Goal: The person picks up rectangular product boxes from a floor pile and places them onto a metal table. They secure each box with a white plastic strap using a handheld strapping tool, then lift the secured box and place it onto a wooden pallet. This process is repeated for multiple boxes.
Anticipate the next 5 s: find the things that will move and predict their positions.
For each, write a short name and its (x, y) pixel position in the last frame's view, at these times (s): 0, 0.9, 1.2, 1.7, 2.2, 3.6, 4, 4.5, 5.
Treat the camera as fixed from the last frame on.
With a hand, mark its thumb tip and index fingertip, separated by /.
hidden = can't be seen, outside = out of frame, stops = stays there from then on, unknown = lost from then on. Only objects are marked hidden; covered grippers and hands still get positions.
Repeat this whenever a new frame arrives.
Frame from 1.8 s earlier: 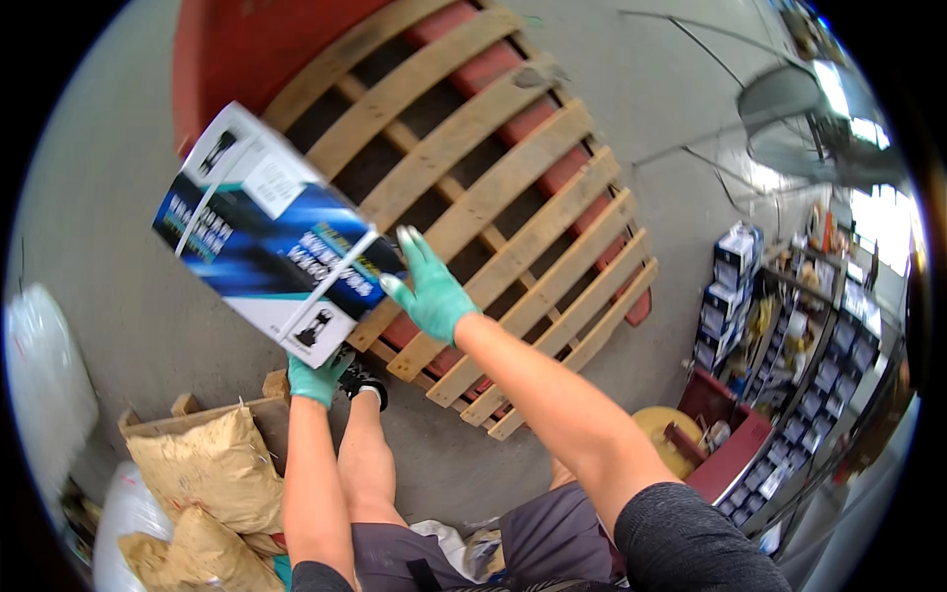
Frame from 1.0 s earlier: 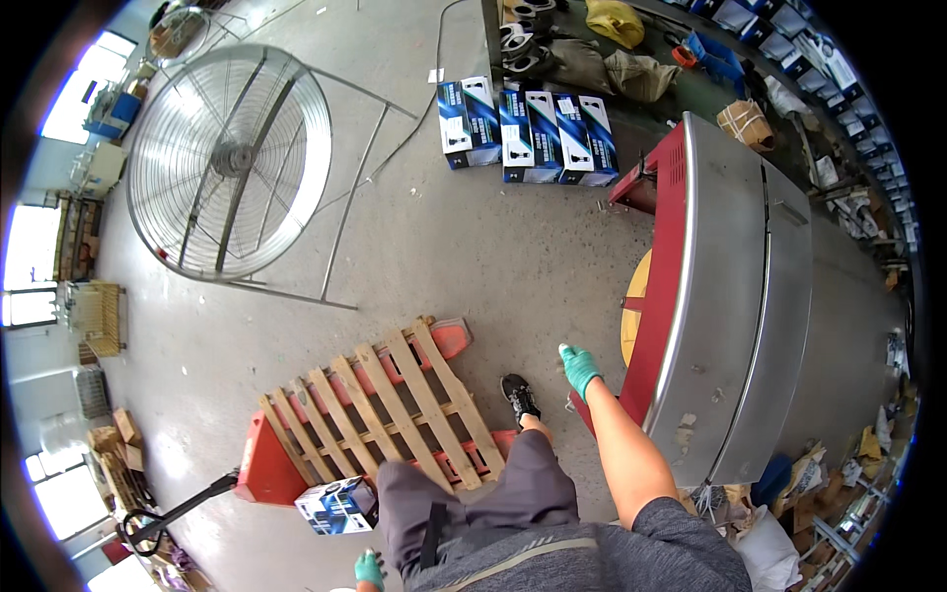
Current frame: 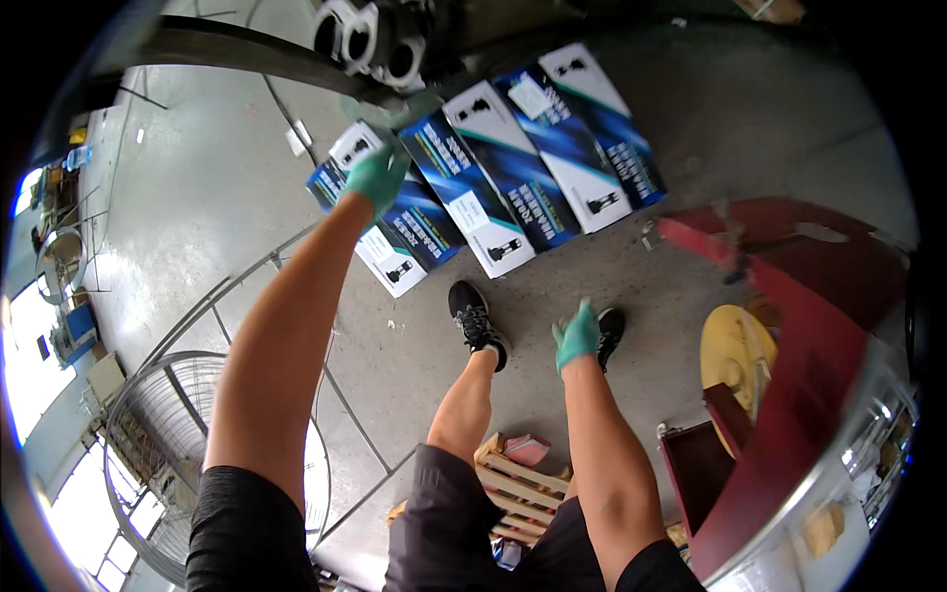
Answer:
blue and white product box: (488, 181) (511, 258) (546, 338) outside (823, 502) (837, 494) (848, 518) (850, 534) (850, 534)
white plastic strap: hidden hidden hidden hidden hidden hidden (761, 470) outside hidden
left hand: (411, 156)/(403, 147) (480, 213)/(475, 198) (513, 315)/(496, 296) unknown
right hand: (589, 300)/(584, 304) (586, 269)/(572, 253) (616, 314)/(600, 295) (651, 569)/(656, 552) outside (829, 536)/(832, 521) (739, 539)/(733, 533) unknown

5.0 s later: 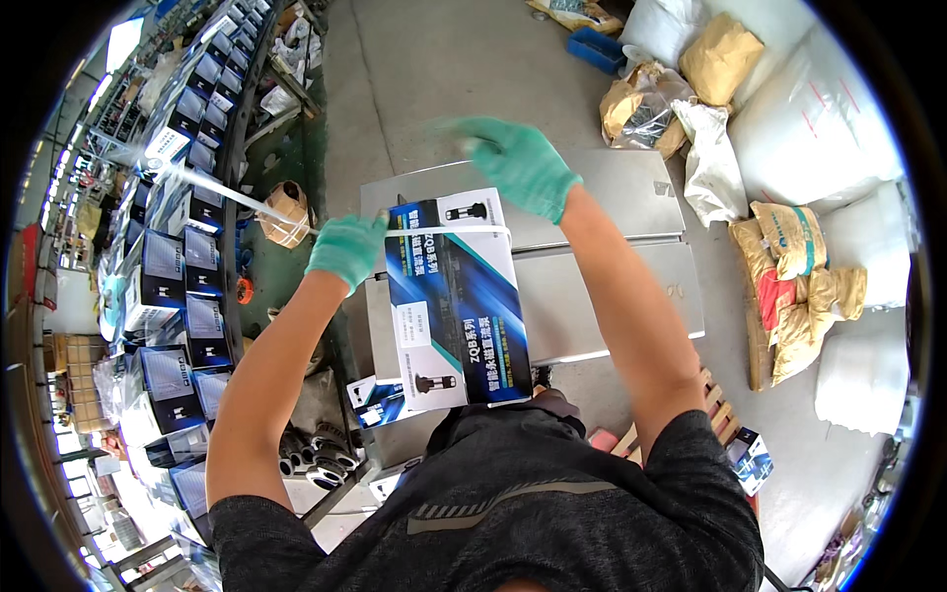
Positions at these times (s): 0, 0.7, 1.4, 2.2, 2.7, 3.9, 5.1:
blue and white product box: (456, 300) (449, 295) (443, 295) (443, 293) (455, 299) (455, 211) (457, 203)
white plastic strap: (318, 231) (361, 263) (404, 235) (455, 236) (451, 238) (438, 153) (428, 148)
white plastic strap: hidden hidden hidden hidden hidden (615, 239) (645, 227)
left hand: (365, 241)/(376, 221) (253, 306)/(253, 306) (364, 267)/(374, 265) (410, 265)/(411, 248) (418, 368)/(421, 358) (380, 302)/(404, 309) (390, 277)/(377, 264)
right hand: (465, 165)/(450, 141) (487, 204)/(526, 186) (498, 205)/(532, 189) (497, 205)/(529, 192) (496, 206)/(522, 197) (485, 281)/(516, 245) (722, 206)/(725, 195)

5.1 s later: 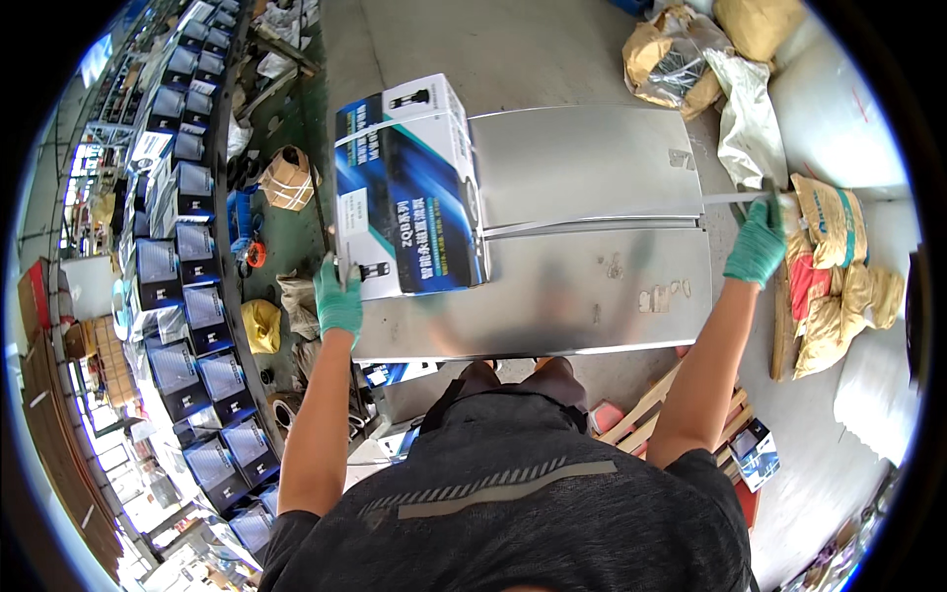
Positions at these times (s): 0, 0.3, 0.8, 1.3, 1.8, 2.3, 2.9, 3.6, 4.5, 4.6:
blue and white product box: (410, 188) (326, 236) (422, 184) (433, 180) (434, 179) (434, 180) (419, 183) (410, 187) (435, 211) (456, 231)
white plastic strap: (392, 124) (392, 124) (392, 124) (392, 124) (392, 124) (392, 124) (392, 124) (383, 124) (452, 135) (507, 171)
white plastic strap: (651, 210) (271, 66) (317, 247) (341, 231) (377, 217) (409, 216) (423, 223) (417, 225) (423, 258) (425, 277)
left hand: (353, 267)/(342, 253) (489, 263)/(515, 252) (291, 256)/(297, 238) (263, 283)/(268, 277) (347, 245)/(358, 243) (362, 238)/(371, 236) (377, 238)/(375, 221) (376, 240)/(358, 223) (357, 246)/(352, 239) (363, 234)/(361, 229)
right hand: (755, 196)/(761, 181) (381, 176)/(334, 135) (471, 176)/(513, 150) (462, 188)/(507, 171) (472, 188)/(513, 171) (469, 188)/(512, 174) (464, 191)/(500, 182) (450, 197)/(486, 191) (493, 125)/(520, 112) (554, 184)/(578, 179)

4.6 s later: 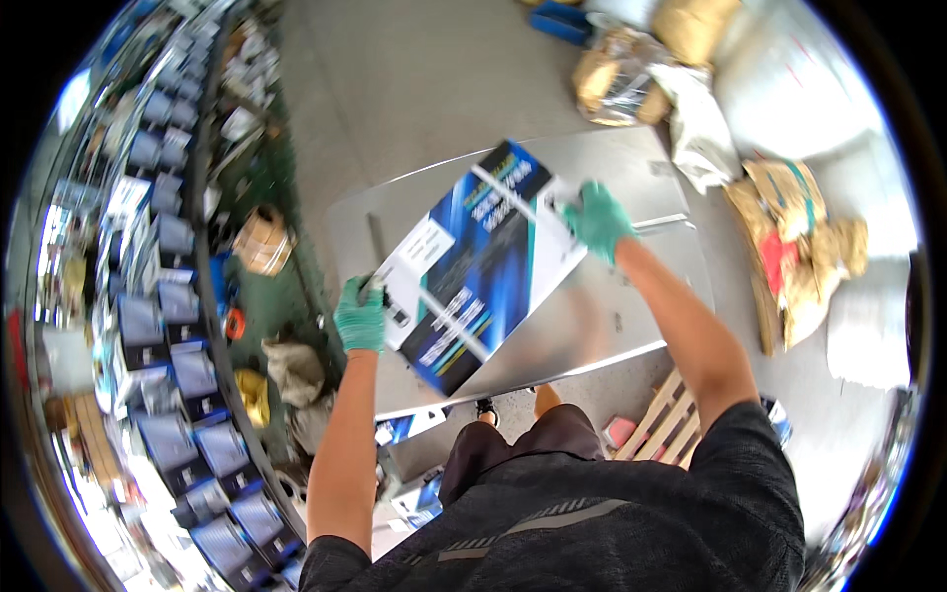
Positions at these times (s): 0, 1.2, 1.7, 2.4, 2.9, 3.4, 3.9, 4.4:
blue and white product box: (473, 266) (648, 461) (788, 544) (753, 524) (760, 474) (764, 464) (765, 463) (765, 474)
white plastic strap: (518, 200) (554, 395) (761, 476) (733, 513) (754, 483) (760, 468) (757, 464) (756, 458)
white plastic strap: (448, 318) (525, 454) (749, 478) (727, 496) (732, 459) (737, 456) stops
left hand: (375, 283)/(371, 279) (551, 336)/(564, 336) (756, 417)/(752, 426) (740, 456)/(733, 466) (750, 428)/(746, 435) (756, 420)/(744, 420) stops
right hand: (560, 207)/(578, 200) (666, 447)/(645, 440) (756, 568)/(758, 556) (725, 558)/(727, 551) (740, 503)/(741, 495) (751, 491)/(744, 491) (754, 484)/(745, 486) (755, 482)/(751, 488)

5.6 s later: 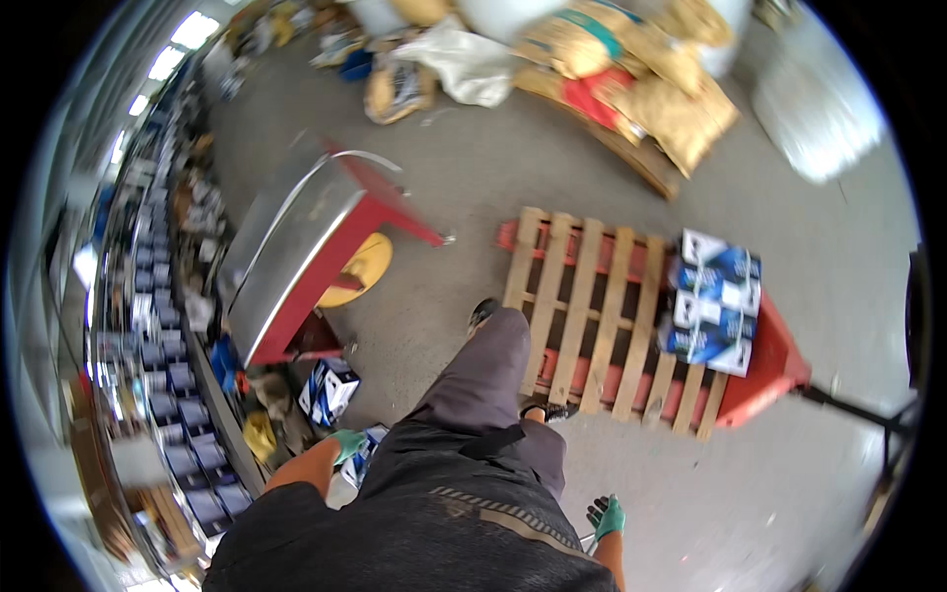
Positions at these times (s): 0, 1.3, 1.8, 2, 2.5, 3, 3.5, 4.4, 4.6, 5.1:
blue and white product box: (364, 456) (364, 456) (364, 456) (364, 456) (378, 467) (383, 469) (335, 449) (241, 302) (236, 302) (235, 308)
left hand: (366, 444)/(363, 447) (366, 455)/(377, 454) (381, 507)/(386, 511) (369, 504)/(372, 508) (362, 487)/(372, 495) (365, 497)/(372, 495) (288, 472)/(299, 464) (236, 330)/(238, 327) (260, 349)/(253, 339) (260, 356)/(261, 343)
right hand: (615, 493)/(603, 497) (316, 271)/(328, 275) (331, 381)/(339, 383) (366, 414)/(376, 412) (377, 439)/(393, 437) (399, 407)/(402, 417) (387, 381)/(393, 395) (251, 295)/(266, 278) (235, 279)/(246, 265) (238, 288)/(250, 271)

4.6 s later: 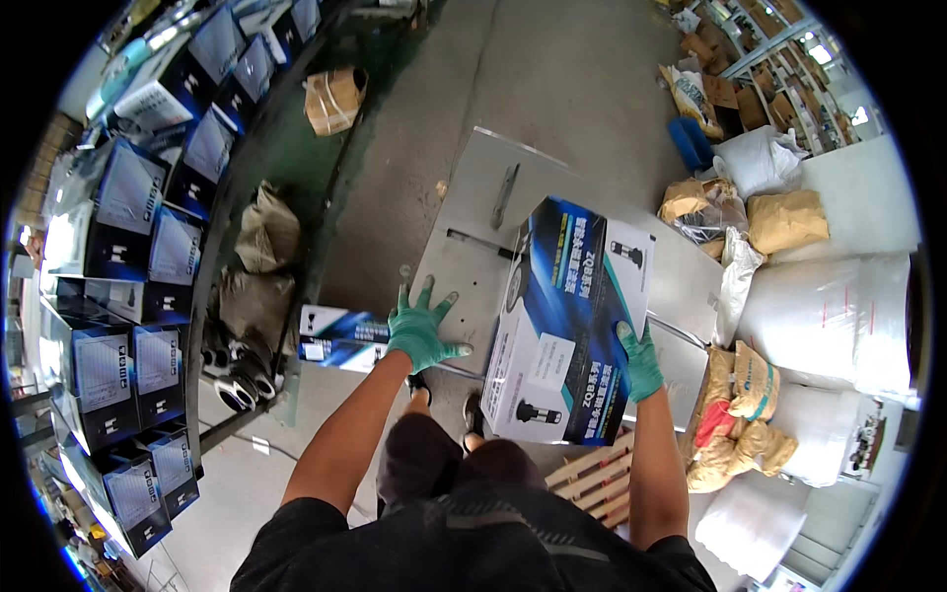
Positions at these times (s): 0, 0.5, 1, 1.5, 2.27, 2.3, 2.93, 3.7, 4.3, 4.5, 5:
blue and white product box: (570, 321) (556, 320) (512, 319) (559, 325) (559, 325) (559, 325) (560, 326) (558, 330) (554, 331) (559, 330) (543, 327)
white plastic strap: (678, 330) (678, 330) (678, 330) (694, 320) (462, 181) (440, 184) (441, 193) (496, 226) (549, 251) stops
left hand: (467, 351)/(453, 294) (463, 369)/(468, 332) (415, 365)/(419, 332) (509, 346)/(512, 306) (379, 165)/(387, 157) (356, 166)/(364, 157) (305, 210)/(310, 203) (459, 232)/(467, 230) (495, 248)/(497, 235) (487, 268)/(489, 250) (454, 375)/(452, 358)
right hand: (620, 324)/(622, 302) (604, 329)/(612, 310) (602, 323)/(596, 311) (672, 316)/(672, 307) (697, 244)/(721, 235) (659, 247)/(682, 239) (616, 256)/(647, 255) (622, 262)/(647, 264) (624, 259)/(645, 262) (625, 260)/(645, 264) (622, 278)/(630, 271)

